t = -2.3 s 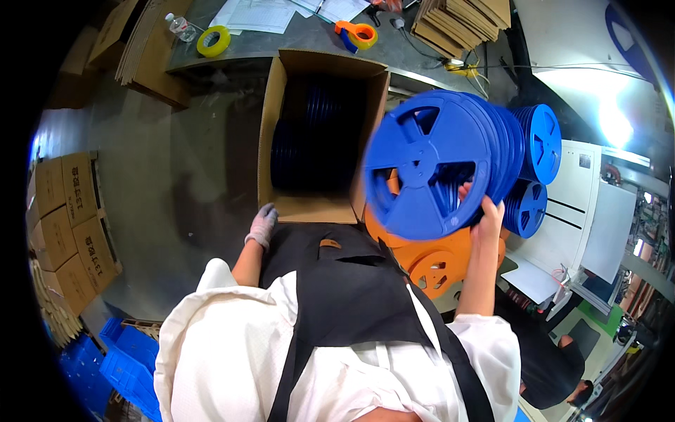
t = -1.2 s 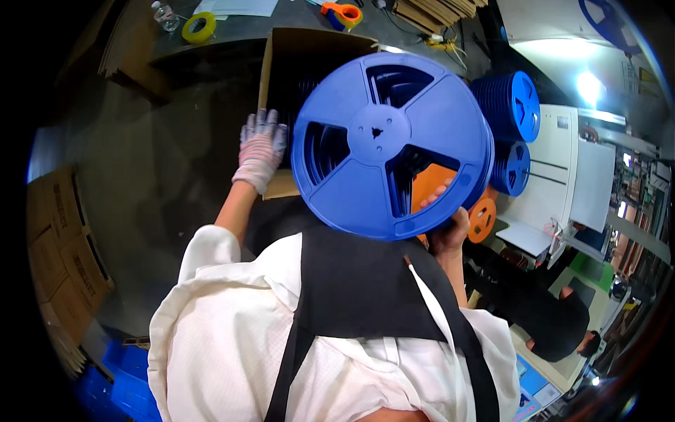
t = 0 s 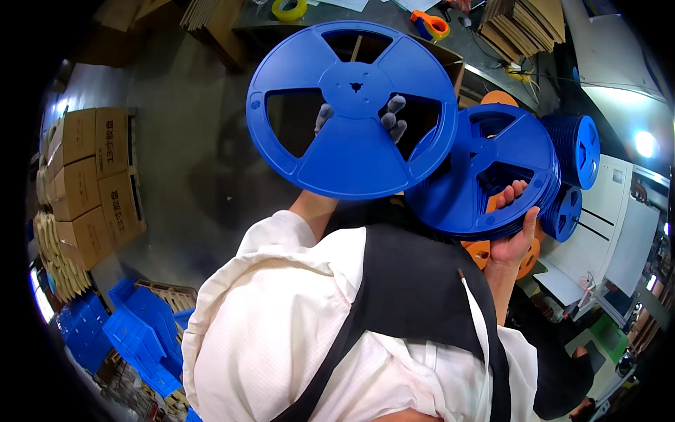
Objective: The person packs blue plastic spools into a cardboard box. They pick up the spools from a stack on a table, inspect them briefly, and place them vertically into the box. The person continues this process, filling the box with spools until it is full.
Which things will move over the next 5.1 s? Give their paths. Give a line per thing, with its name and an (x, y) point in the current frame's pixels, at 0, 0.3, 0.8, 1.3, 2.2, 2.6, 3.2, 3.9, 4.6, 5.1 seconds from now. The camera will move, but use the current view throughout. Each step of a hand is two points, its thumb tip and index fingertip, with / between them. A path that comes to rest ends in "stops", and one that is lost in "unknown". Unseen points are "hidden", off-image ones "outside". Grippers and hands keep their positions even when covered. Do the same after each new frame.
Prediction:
stack of blue plastic spools: (483, 169) (494, 165) (512, 144) (505, 133) (517, 157) (516, 133) (508, 185) (497, 173) (479, 161) (483, 169)
small stack of blue plastic spools: (352, 105) (338, 103) (319, 85) (381, 102) (307, 93) (385, 98) (392, 106) (377, 108) (368, 93) (354, 122)
left hand: (358, 130)/(392, 114) (337, 119)/(354, 110) (340, 99)/(340, 92) (407, 124)/(423, 117) (314, 98)/(333, 93) (409, 114)/(412, 104) (374, 120)/(417, 127) (366, 97)/(385, 105) (358, 83)/(357, 92) (338, 162)/(339, 162)
right hand: (536, 209)/(522, 183) (546, 236)/(538, 200) (569, 229)/(562, 190) (514, 173)/(506, 154) (571, 237)/(566, 211) (533, 196)/(512, 148) (552, 205)/(535, 188) (518, 200)/(504, 189) (496, 194)/(479, 188) (520, 188)/(505, 179)

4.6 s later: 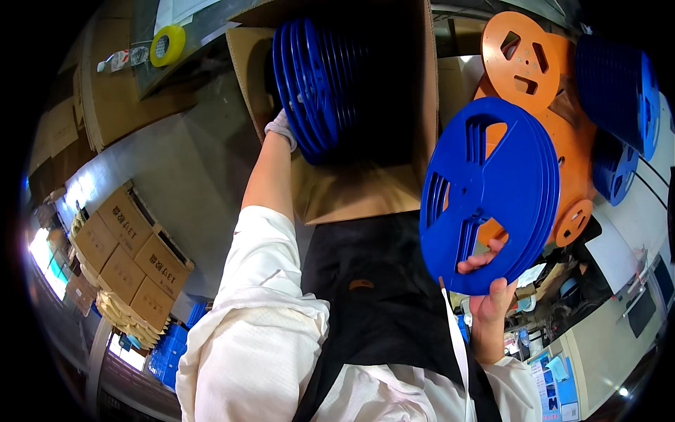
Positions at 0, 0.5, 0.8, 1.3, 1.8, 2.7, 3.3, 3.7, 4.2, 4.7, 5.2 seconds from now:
stack of blue plastic spools: (488, 195) (487, 238) (524, 240) (496, 252) (431, 286) (216, 301) (162, 280) (229, 219) (228, 280) (298, 140) (283, 89)
small stack of blue plastic spools: (306, 90) (309, 132) hidden hidden hidden hidden hidden hidden hidden hidden hidden
left hand: (284, 88)/(297, 91) (311, 193)/(314, 185) (300, 183)/(298, 169) (221, 196)/(210, 172) (465, 344)/(517, 320) (206, 332)/(260, 324) (155, 303)/(160, 276) (280, 281)/(275, 217) (217, 311)/(271, 312) (301, 160)/(294, 136) (289, 92)/(298, 90)
right hand: (504, 286)/(490, 237) (546, 285)/(528, 251) (578, 352)/(583, 300) (575, 369)/(585, 350) (547, 392)/(537, 358) (559, 421)/(591, 349) (581, 399)/(601, 371) outside (519, 418)/(545, 387) (441, 290)/(433, 275) (435, 288)/(429, 276)

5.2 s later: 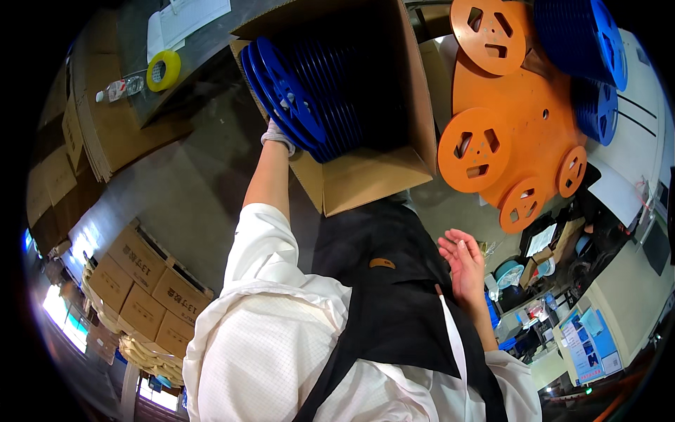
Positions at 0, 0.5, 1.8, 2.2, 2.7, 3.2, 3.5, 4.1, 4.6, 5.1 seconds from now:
stack of blue plastic spools: (283, 95) (296, 105) hidden hidden hidden hidden hidden hidden hidden hidden
bunch of blue plastic spools: hidden (611, 45) hidden hidden hidden hidden (632, 165) (488, 349) (507, 383) (526, 368)
left hand: (290, 96)/(296, 93) (295, 138)/(301, 133) (340, 220)/(338, 215) (352, 226)/(347, 221) (361, 231)/(357, 226) (349, 211)/(347, 206) (347, 187)/(343, 179) (312, 187)/(311, 177) (326, 168)/(322, 156) (284, 169)/(277, 150)
right hand: (461, 240)/(453, 231) (457, 236)/(448, 228) (575, 36)/(589, 34) (589, 22)/(600, 24) (579, 29)/(589, 28) (624, 60)/(627, 63) (655, 150)/(635, 136) (605, 186)/(575, 188) (612, 210)/(582, 212) (594, 196)/(574, 204)

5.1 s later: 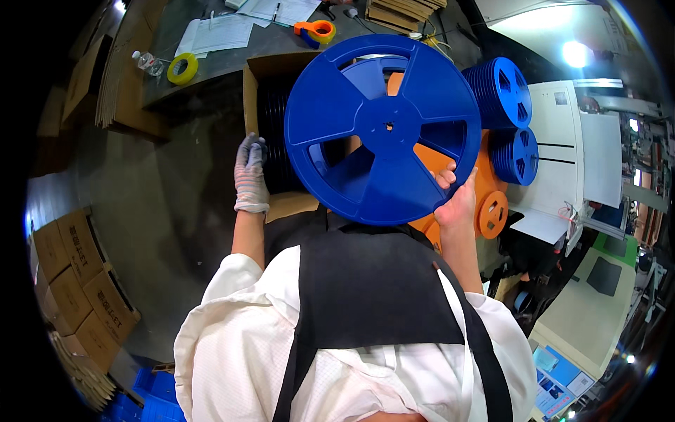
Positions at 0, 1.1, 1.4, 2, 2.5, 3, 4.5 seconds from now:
bunch of blue plastic spools: (384, 129) (363, 115) hidden hidden hidden (328, 133) hidden
left hand: (257, 145)/(256, 134) (347, 134)/(320, 113) unknown
right hand: (475, 167)/(453, 166) (445, 146)/(408, 144) (506, 160)/(481, 150) (503, 173)/(483, 167) (498, 173)/(480, 167) (463, 151)/(434, 152) (310, 243)/(277, 195)

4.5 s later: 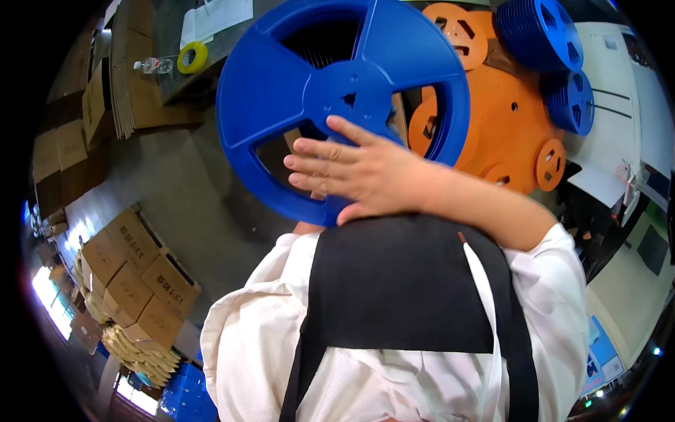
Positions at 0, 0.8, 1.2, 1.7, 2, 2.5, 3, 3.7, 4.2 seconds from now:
bunch of blue plastic spools: hidden (331, 107) (326, 99) (279, 97) (321, 83) (365, 60) (396, 50) (366, 82) (275, 132)
single blue plastic spool: hidden hidden hidden hidden hidden (558, 21) (559, 26) (535, 35) (510, 22)
right hand: (339, 220)/(294, 174) (438, 83)/(452, 54) (441, 92)/(428, 95) (339, 162)/(319, 104) (368, 180)/(335, 136) (536, 77)/(534, 70) (521, 28)/(536, 21) (495, 93)/(497, 82) (491, 96)/(489, 84)

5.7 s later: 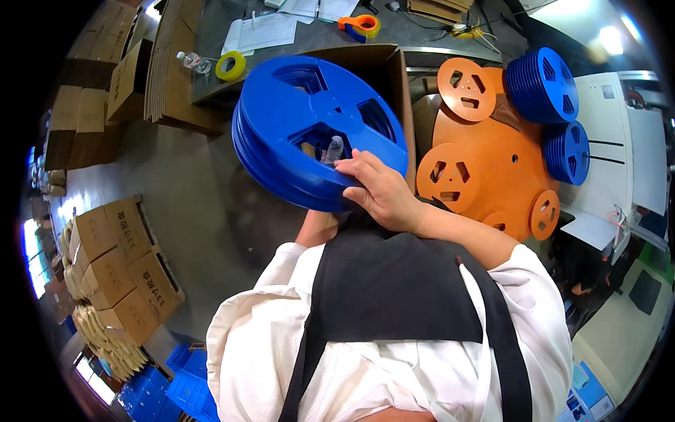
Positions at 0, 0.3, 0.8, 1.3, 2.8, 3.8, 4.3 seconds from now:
bunch of blue plastic spools: (314, 139) (314, 149) (336, 150) (349, 151) (304, 106) hidden hidden
single blue plastic spool: (325, 118) (328, 126) (384, 132) (366, 132) (320, 101) hidden hidden
left hand: (342, 164)/(349, 147) (337, 173)/(342, 157) (366, 163)/(364, 154) (367, 170)/(363, 162) (318, 110)/(307, 103) unknown
right hand: (344, 193)/(340, 171) (338, 199)/(331, 177) (360, 173)/(357, 159) (358, 180)/(358, 170) (420, 135)/(434, 124) stops

